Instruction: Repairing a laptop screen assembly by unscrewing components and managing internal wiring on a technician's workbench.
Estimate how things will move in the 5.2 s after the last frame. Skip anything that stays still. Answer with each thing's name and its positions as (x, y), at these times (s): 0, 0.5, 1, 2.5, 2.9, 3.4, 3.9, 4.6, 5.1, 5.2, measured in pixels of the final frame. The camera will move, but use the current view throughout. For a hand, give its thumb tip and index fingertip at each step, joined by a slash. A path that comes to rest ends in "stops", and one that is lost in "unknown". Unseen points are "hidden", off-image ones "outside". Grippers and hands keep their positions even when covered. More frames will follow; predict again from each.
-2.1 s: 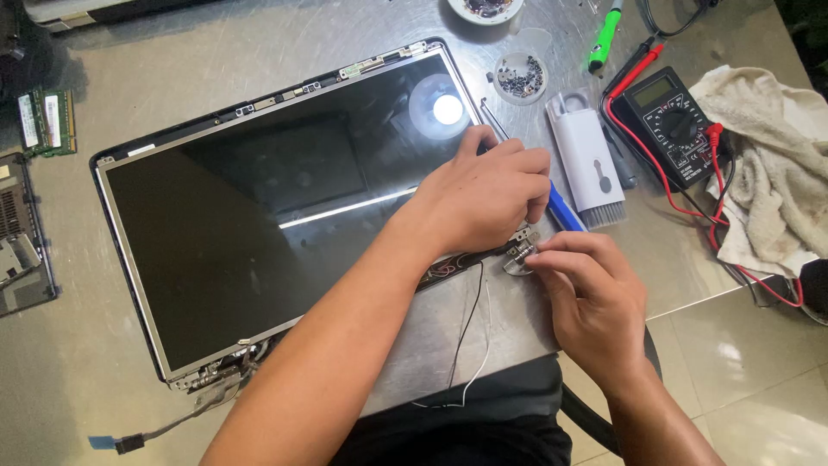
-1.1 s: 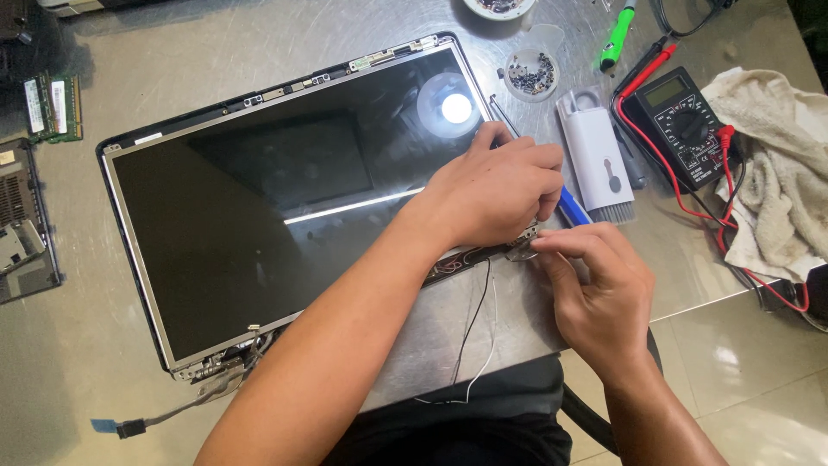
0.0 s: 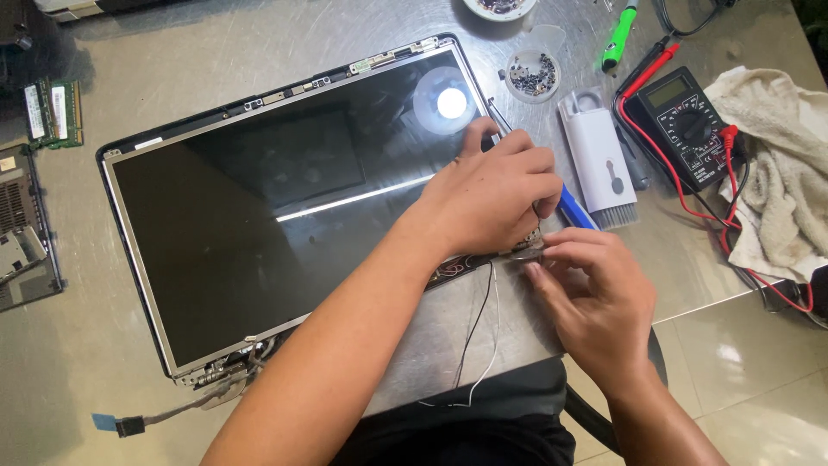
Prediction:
metal laptop hinge: (527, 251) (524, 249) (514, 249) (521, 243) (519, 250) (522, 248) (528, 240) (527, 238) (532, 232) (532, 233)
left hand: (526, 203)/(533, 210) (530, 218)/(543, 211) (545, 169)/(565, 178) (488, 252)/(502, 265) (498, 269)/(510, 273) (498, 253)/(505, 267) (497, 247)/(512, 264) (488, 245)/(519, 250) (499, 240)/(518, 242) (498, 241)/(518, 243)
right hand: (530, 258)/(545, 253) (531, 258)/(543, 251) (529, 262)/(531, 253) (520, 151)/(528, 145) (513, 166)/(516, 155) (533, 211)/(535, 189) (551, 233)/(526, 203) (546, 235)/(502, 183) (545, 233)/(508, 202) (545, 232)/(513, 203)

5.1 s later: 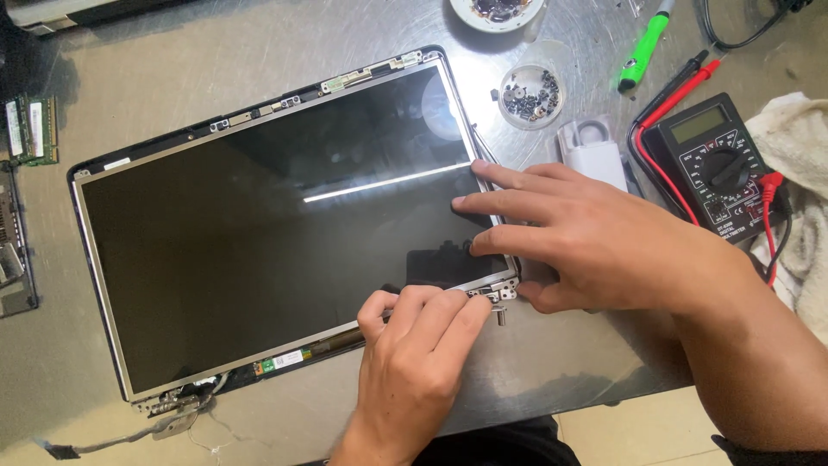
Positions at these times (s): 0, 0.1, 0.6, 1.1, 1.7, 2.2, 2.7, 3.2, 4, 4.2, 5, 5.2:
blue-handled screwdriver: (535, 239) (535, 239) (535, 239) (535, 239) (563, 236) (554, 236) (567, 259) (580, 297) stops
metal laptop hinge: (497, 298) (497, 298) (495, 287) (486, 319) (478, 320) (483, 331) (481, 339) (485, 342) (490, 345) (491, 346) (463, 321) (465, 318)
left hand: (458, 303)/(480, 307) (457, 302)/(480, 307) (451, 298)/(474, 297) (449, 312)/(472, 330) (442, 321)/(466, 332) (457, 326)/(474, 341) (456, 334)/(471, 349) (463, 336)/(472, 354) (466, 344)/(472, 354) (465, 344)/(473, 354) (440, 328)/(451, 337) (440, 328)/(450, 335)
right hand: (525, 285)/(483, 250) (527, 285)/(488, 252) (521, 268)/(501, 254) (525, 233)/(512, 184) (555, 217)/(540, 242) (553, 209)/(528, 181) (557, 109)/(559, 125) (492, 182)/(494, 168) (478, 180)/(490, 193) (480, 185)/(490, 177) (532, 92)/(529, 87) (523, 147)/(521, 131)

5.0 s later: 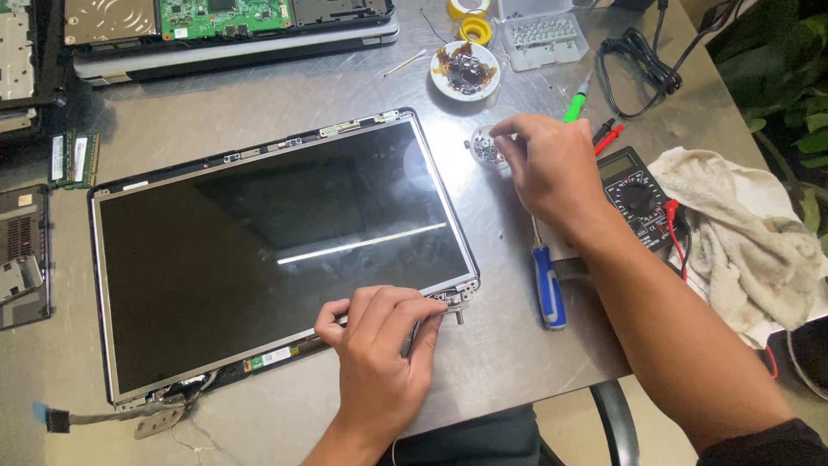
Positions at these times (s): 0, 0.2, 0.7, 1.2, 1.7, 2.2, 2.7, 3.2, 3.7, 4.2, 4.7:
metal laptop hinge: (452, 303) (453, 303) (457, 293) (462, 286) (461, 285) (462, 283) (464, 282) (462, 283) (460, 279) (456, 276) (453, 281)
left hand: (433, 312)/(443, 315) (433, 314)/(442, 315) (422, 301)/(450, 305) (422, 298)/(454, 296) (427, 291)/(450, 302) (438, 291)/(455, 294) (432, 288)/(452, 295) (432, 292)/(451, 291) (431, 283)/(451, 290) (429, 286)/(446, 299) (426, 285)/(437, 304)
right hand: (494, 139)/(492, 136) (491, 176)/(488, 164) (486, 240)/(478, 237) (485, 269)/(453, 248) (478, 285)/(465, 257) (482, 266)/(473, 255) (478, 265)/(469, 253) (480, 257)/(474, 255) (479, 259)/(479, 253) (468, 272)/(468, 253) (475, 293)/(471, 260)

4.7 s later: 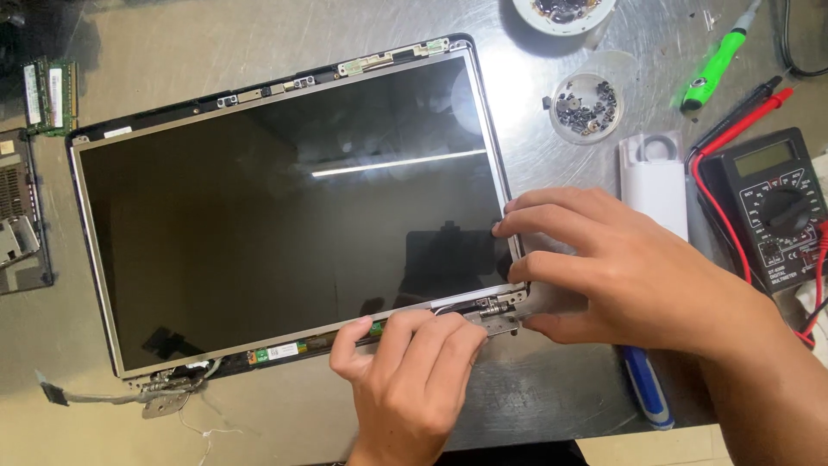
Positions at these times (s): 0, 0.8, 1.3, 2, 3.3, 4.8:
blue-handled screwdriver: (627, 347) (627, 347) (627, 347) (627, 347) (653, 314) (715, 269)
black and white antenna wires: hidden hidden hidden hidden (426, 379) (448, 349)
left hand: (462, 320)/(474, 340) (465, 315)/(471, 331) (466, 330)/(468, 310) (464, 323)/(471, 315) (409, 294)/(406, 283) (450, 362)/(435, 325)
right hand: (523, 315)/(525, 281) (516, 301)/(517, 293) (527, 293)/(515, 278) (522, 290)/(515, 259) (763, 173)/(741, 158) (618, 179)/(604, 184)

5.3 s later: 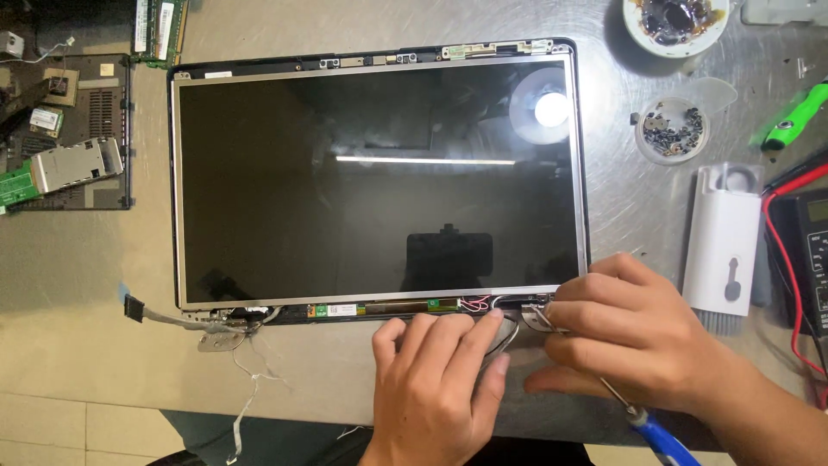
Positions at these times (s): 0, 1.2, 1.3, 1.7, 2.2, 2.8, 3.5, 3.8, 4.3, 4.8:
blue-handled screwdriver: (637, 417) (534, 396) (534, 398) (536, 403) (538, 401) (544, 401) (705, 391) (777, 368) outside outside
metal laptop hinge: (536, 313) hidden hidden hidden hidden hidden (557, 319) (557, 319) (574, 312) (581, 308)
black and white antenna wires: (506, 338) (491, 338) (490, 339) (482, 351) (482, 358) (490, 357) (503, 347) hidden hidden hidden
left hand: (503, 355)/(499, 315) (473, 306)/(484, 313) (466, 303)/(483, 317) (455, 305)/(482, 309) (455, 308)/(484, 314) (478, 314)/(487, 322) (482, 321)/(495, 322) (538, 351)/(549, 339) (520, 309)/(549, 320) (553, 308)/(577, 313)
right hand: (525, 382)/(558, 348) (508, 315)/(522, 336) (507, 314)/(523, 337) (511, 313)/(524, 340) (513, 316)/(526, 338) (520, 313)/(524, 335) (595, 395)/(604, 337) (712, 273)/(617, 261) (752, 168)/(789, 173) (795, 118)/outside

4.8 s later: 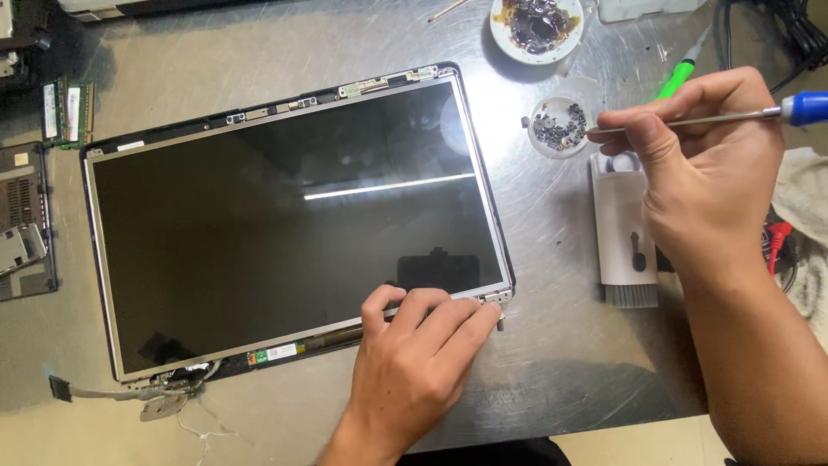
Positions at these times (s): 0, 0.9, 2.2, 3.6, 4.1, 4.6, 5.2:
blue-handled screwdriver: (778, 111) (777, 96) (708, 118) (700, 122) stops
metal laptop hinge: (493, 307) (497, 305) (494, 309) (492, 311) (478, 315) stops
black and white antenna wires: hidden hidden hidden hidden (440, 331) (434, 350) (433, 350)
left hand: (467, 312)/(491, 312) (467, 309)/(491, 303) (470, 322)/(494, 308) (467, 316)/(482, 316) (437, 342)/(421, 300) (411, 339)/(412, 326) (425, 322)/(411, 329)
right hand: (632, 104)/(672, 103) (649, 89)/(680, 83) (622, 109)/(632, 99) (616, 113)/(625, 103) stops

